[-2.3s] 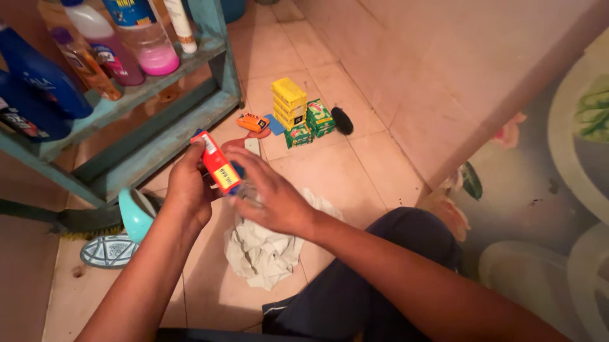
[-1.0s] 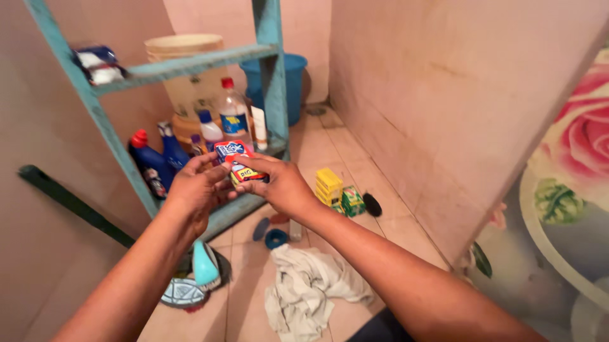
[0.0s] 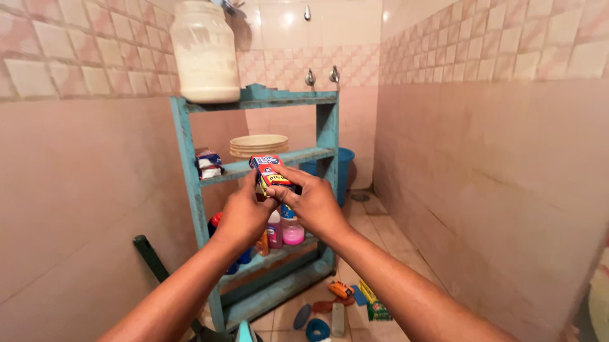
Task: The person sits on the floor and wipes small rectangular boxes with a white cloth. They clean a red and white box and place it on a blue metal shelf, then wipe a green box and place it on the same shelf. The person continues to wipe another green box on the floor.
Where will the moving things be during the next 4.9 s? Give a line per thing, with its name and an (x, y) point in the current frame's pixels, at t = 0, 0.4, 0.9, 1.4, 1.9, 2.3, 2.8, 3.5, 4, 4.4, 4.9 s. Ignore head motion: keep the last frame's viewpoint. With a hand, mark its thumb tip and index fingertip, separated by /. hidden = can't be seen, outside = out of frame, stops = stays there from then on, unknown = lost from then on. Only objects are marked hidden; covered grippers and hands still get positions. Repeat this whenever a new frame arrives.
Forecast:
red and blue wrapped soap bar: (271, 172) (256, 153) (220, 143) (203, 134) (202, 134) (205, 138) (206, 146) stops
left hand: (277, 196)/(258, 167) (261, 177)/(242, 154) (225, 166)/(210, 145) (208, 152)/(195, 135) (208, 147)/(192, 132) (205, 147)/(193, 137) (200, 148)/(192, 142) (198, 157)/(187, 151) (198, 156)/(187, 150) (197, 157)/(188, 154) (203, 156)/(181, 152)
right hand: (272, 191)/(272, 166) (255, 169)/(257, 147) (219, 157)/(223, 137) (200, 143)/(203, 128) (201, 139)/(203, 127) (200, 142)/(205, 131) (199, 146)/(205, 138) (197, 153)/(210, 141) (197, 149)/(211, 140) (198, 150)/(213, 144) (202, 150)/(224, 144)

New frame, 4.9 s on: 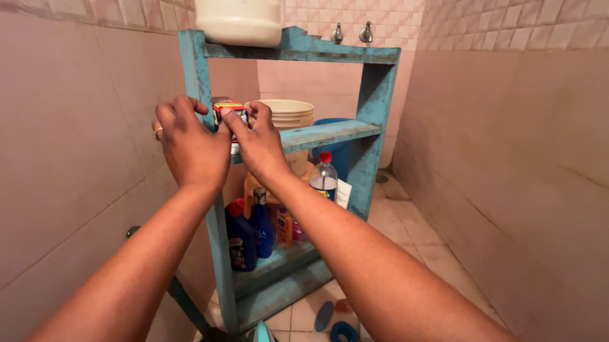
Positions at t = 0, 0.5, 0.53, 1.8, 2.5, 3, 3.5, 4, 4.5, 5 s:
red and blue wrapped soap bar: (229, 112) (226, 114) (227, 115) (237, 125) stops
left hand: (227, 119)/(198, 111) (238, 119)/(207, 114) (239, 120)/(208, 115) (292, 166)/(263, 146) (325, 190)/(298, 169) (338, 201)/(312, 180) (353, 215)/(328, 192) (367, 226)/(342, 203) (370, 239)/(346, 217) (372, 251)/(350, 228)
right hand: (227, 111)/(252, 105) (240, 111)/(265, 97) (242, 112)/(264, 98) (296, 164)/(299, 141) (329, 189)/(329, 165) (345, 199)/(342, 176) (359, 214)/(357, 189) (373, 226)/(370, 201) (380, 239)/(375, 215) (383, 252)/(378, 228)

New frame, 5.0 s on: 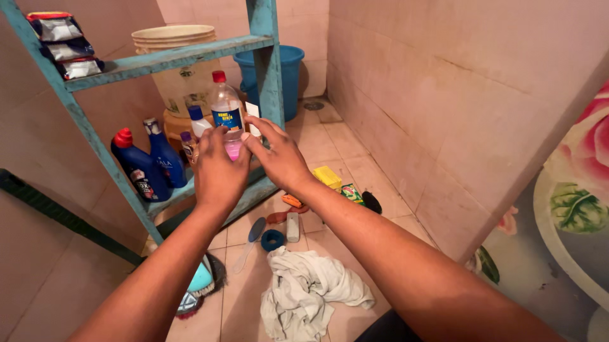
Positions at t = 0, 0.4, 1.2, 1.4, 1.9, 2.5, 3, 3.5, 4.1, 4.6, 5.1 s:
left hand: (246, 144)/(223, 126) (251, 148)/(229, 132) (260, 163)/(240, 150) (262, 166)/(242, 154) (267, 173)/(246, 160) (271, 186)/(252, 170) (276, 189)/(257, 176) (279, 193)/(261, 184) (282, 214)/(271, 202) (293, 230)/(283, 220) (298, 244)/(286, 233)
right hand: (245, 137)/(245, 120) (250, 142)/(250, 125) (261, 161)/(261, 141) (262, 164)/(263, 144) (267, 172)/(268, 153) (270, 182)/(272, 162) (275, 188)/(276, 169) (278, 191)/(279, 174) (285, 211)/(286, 193) (294, 226)/(295, 208) (301, 238)/(302, 216)

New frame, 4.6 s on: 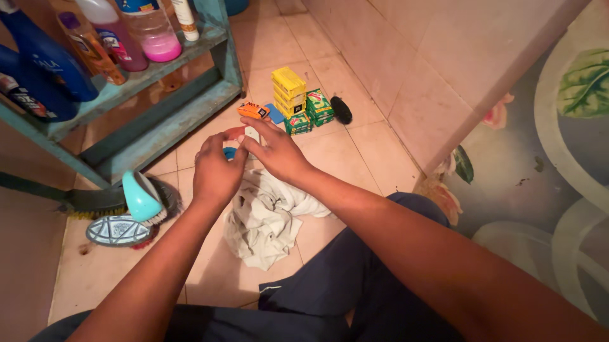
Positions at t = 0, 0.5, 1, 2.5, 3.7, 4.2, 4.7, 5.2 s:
white cloth: (266, 215) (266, 215) (272, 213) (275, 204) (312, 195) (313, 187) (320, 168) (326, 160)
left hand: (244, 146)/(231, 134) (253, 163)/(239, 151) (267, 190)/(254, 176) (235, 157)/(230, 161) (279, 163)/(286, 169) (282, 136)/(279, 139) (301, 120)/(285, 114) (316, 117)/(304, 110)
right hand: (242, 140)/(244, 118) (256, 154)/(256, 128) (274, 177)/(270, 156) (277, 179)/(279, 173) (294, 151)/(302, 132) (300, 151)/(312, 120) (318, 139)/(334, 108) (330, 126)/(349, 101)

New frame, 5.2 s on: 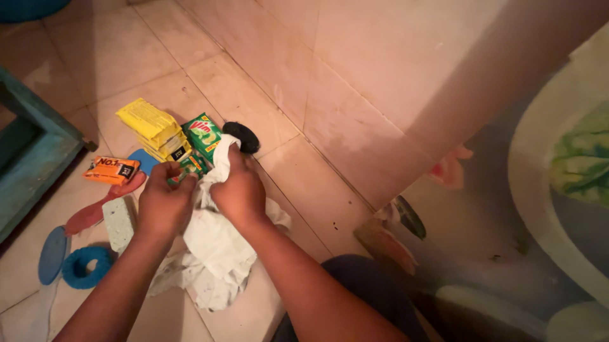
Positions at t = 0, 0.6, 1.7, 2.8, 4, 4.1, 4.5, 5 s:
white cloth: (217, 247) (220, 232) (215, 245) (163, 326) outside outside outside outside
small green Vim soap packet: (191, 167) (195, 159) (180, 172) (78, 283) (74, 292) (69, 300) (53, 286) (72, 300)
left hand: (194, 176)/(176, 167) (190, 169)/(190, 157) (191, 181)/(172, 171) (44, 303)/(87, 287) (29, 311)/(77, 295) (25, 311)/(74, 296) (5, 326)/(38, 297) (31, 313)/(80, 294)
right hand: (217, 184)/(234, 143) (221, 172)/(233, 134) (205, 194)/(206, 152) (120, 290)/(88, 240) (116, 303)/(65, 270) (107, 312)/(48, 286) outside (113, 308)/(60, 279)

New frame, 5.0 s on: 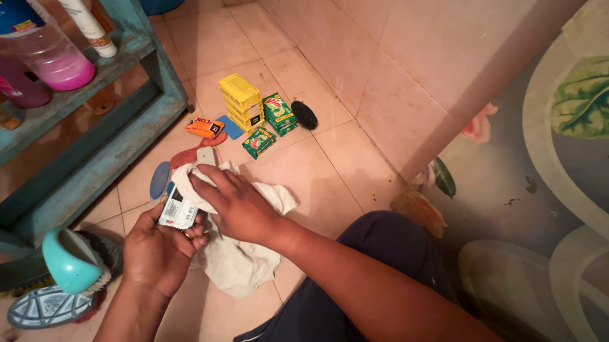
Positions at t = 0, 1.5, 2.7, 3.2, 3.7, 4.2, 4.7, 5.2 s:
white cloth: (238, 255) (240, 264) (238, 259) (236, 269) (238, 259) (234, 264) (235, 261) (234, 267)
small green Vim soap packet: (179, 209) (156, 203) (187, 215) (157, 199) (178, 216) (158, 223) (176, 225) (155, 235)
left hand: (162, 204)/(191, 200) (149, 208)/(150, 193) (170, 203)/(184, 189) (138, 209)/(151, 191) (156, 204)/(174, 188) (143, 199)/(157, 196) (167, 202)/(180, 204) (148, 210)/(161, 208)
right hand: (213, 215)/(189, 179) (210, 242)/(167, 226) (210, 221)/(183, 183) (196, 243)/(156, 219) (207, 225)/(180, 190) (201, 238)/(168, 199) (206, 221)/(177, 187) (198, 243)/(159, 212)

